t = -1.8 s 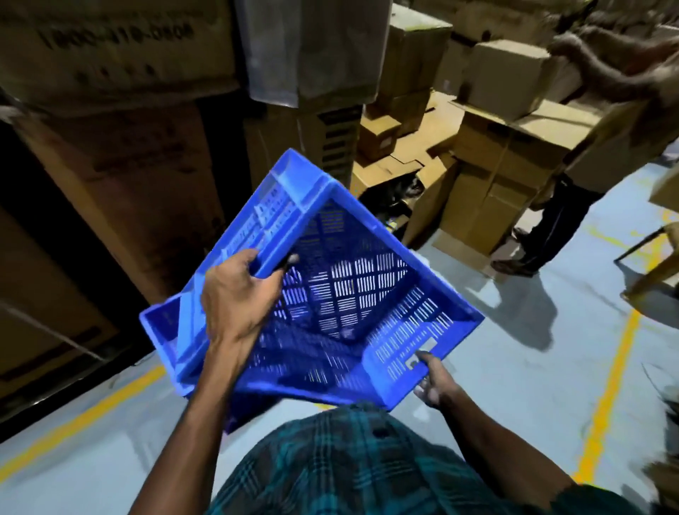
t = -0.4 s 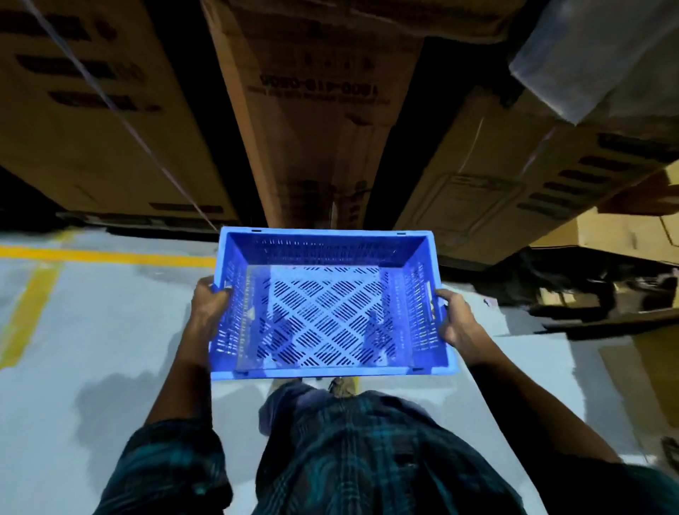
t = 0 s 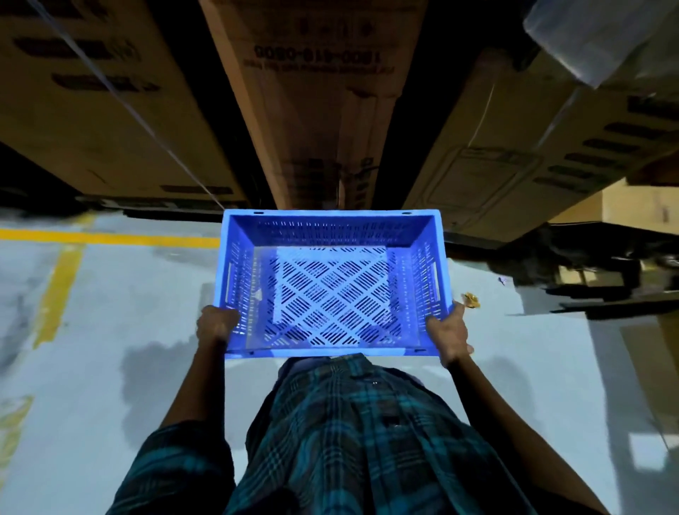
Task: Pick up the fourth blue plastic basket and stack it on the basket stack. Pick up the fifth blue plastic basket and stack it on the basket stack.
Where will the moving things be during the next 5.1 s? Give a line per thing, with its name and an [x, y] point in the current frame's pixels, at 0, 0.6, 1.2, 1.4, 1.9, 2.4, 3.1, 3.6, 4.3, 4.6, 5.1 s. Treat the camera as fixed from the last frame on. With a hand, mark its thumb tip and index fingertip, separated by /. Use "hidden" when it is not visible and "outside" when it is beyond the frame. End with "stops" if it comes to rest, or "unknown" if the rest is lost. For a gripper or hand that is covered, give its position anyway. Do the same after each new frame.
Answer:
blue plastic basket: [332, 285] [325, 260] [326, 261] [329, 264] [324, 265] [323, 261] [277, 297] stops
left hand: [236, 314]/[224, 320] [210, 273]/[211, 277] [206, 291]/[201, 283] [204, 295]/[201, 287] [203, 308]/[196, 303] [218, 356]/[189, 328] outside outside outside outside outside
right hand: [428, 317]/[443, 309] [410, 289]/[425, 286] [414, 322]/[426, 305] [415, 325]/[427, 310] [408, 328]/[436, 319] [380, 336]/[399, 322] [232, 511]/[230, 486] outside outside outside outside

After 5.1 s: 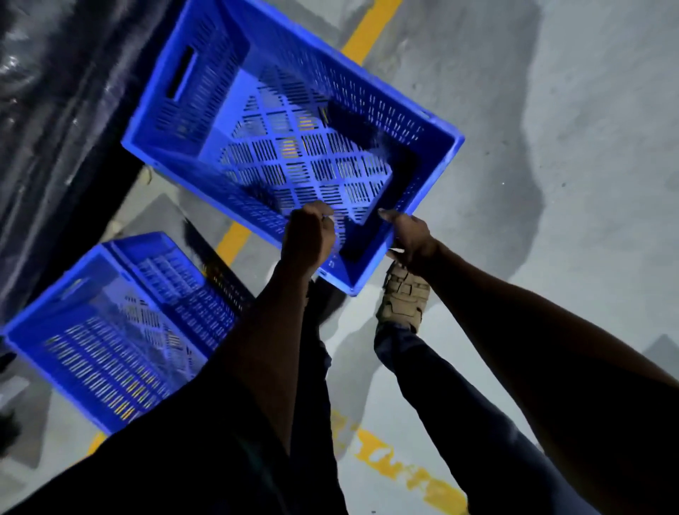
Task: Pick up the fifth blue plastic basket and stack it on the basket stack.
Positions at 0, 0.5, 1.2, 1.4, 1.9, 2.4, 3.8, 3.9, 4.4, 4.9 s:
blue plastic basket: [295, 143] [355, 191] hidden hidden hidden hidden hidden hidden hidden hidden
left hand: [327, 219]/[330, 220] [321, 191]/[326, 193] outside outside unknown
right hand: [379, 217]/[383, 225] [396, 205]/[414, 224] unknown

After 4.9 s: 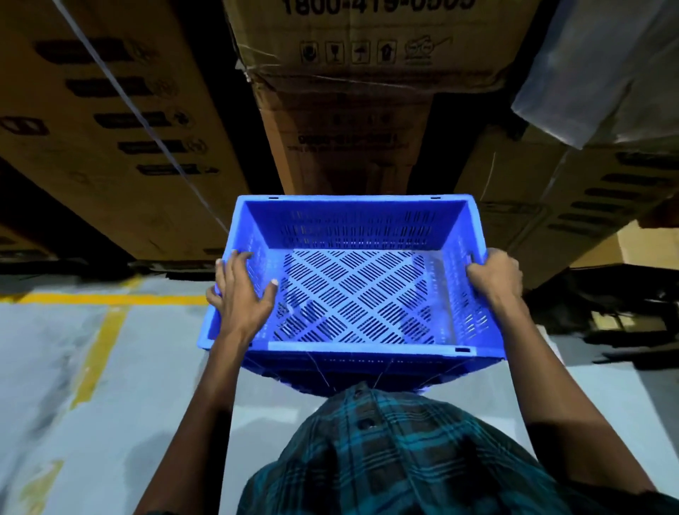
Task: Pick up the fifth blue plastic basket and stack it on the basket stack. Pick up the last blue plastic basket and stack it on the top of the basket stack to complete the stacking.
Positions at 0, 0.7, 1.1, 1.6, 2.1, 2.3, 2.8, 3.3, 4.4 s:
blue plastic basket: [355, 281] [330, 295] [326, 300] [333, 354] stops
left hand: [274, 283]/[253, 259] [287, 341]/[300, 321] [316, 352]/[317, 328] [389, 404]/[397, 382] outside outside outside outside outside
right hand: [473, 266]/[477, 268] [440, 333]/[479, 324] [401, 329]/[436, 318] [475, 386]/[475, 371] outside outside outside outside outside

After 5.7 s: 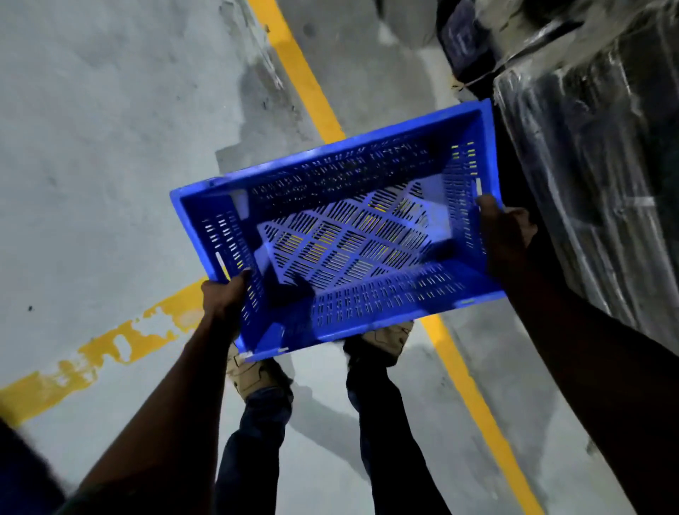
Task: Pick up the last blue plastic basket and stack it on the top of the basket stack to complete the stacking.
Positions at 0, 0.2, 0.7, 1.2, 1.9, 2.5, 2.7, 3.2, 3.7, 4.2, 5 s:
blue plastic basket: [345, 231] [319, 259] [164, 359] hidden hidden hidden hidden hidden hidden hidden hidden
left hand: [251, 270]/[239, 279] [209, 289]/[208, 307] outside/[13, 429] unknown
right hand: [481, 190]/[489, 218] [458, 199]/[465, 229] [397, 250]/[427, 283] unknown

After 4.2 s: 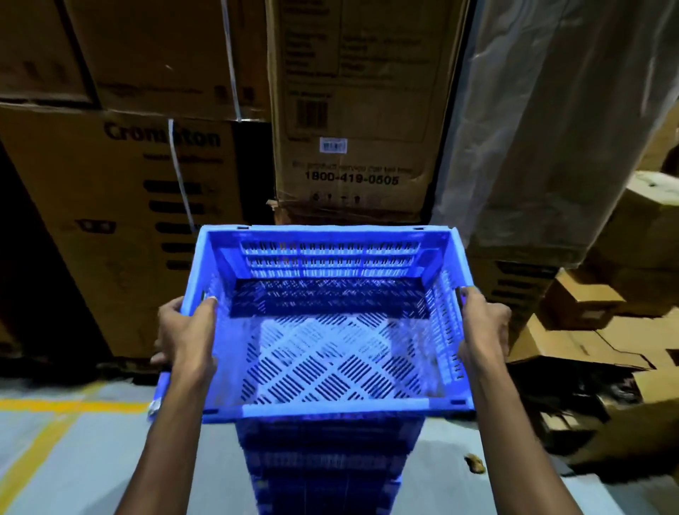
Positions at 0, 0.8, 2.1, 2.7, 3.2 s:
blue plastic basket: [324, 324] [329, 280] [336, 259] [339, 257] [345, 265]
left hand: [207, 295]/[188, 300] [273, 242]/[247, 241] [335, 297]/[302, 293] [326, 300]/[295, 290] [318, 314]/[302, 288]
right hand: [467, 285]/[471, 313] [402, 248]/[421, 251] [368, 303]/[378, 290] [358, 304]/[377, 295] [360, 304]/[383, 301]

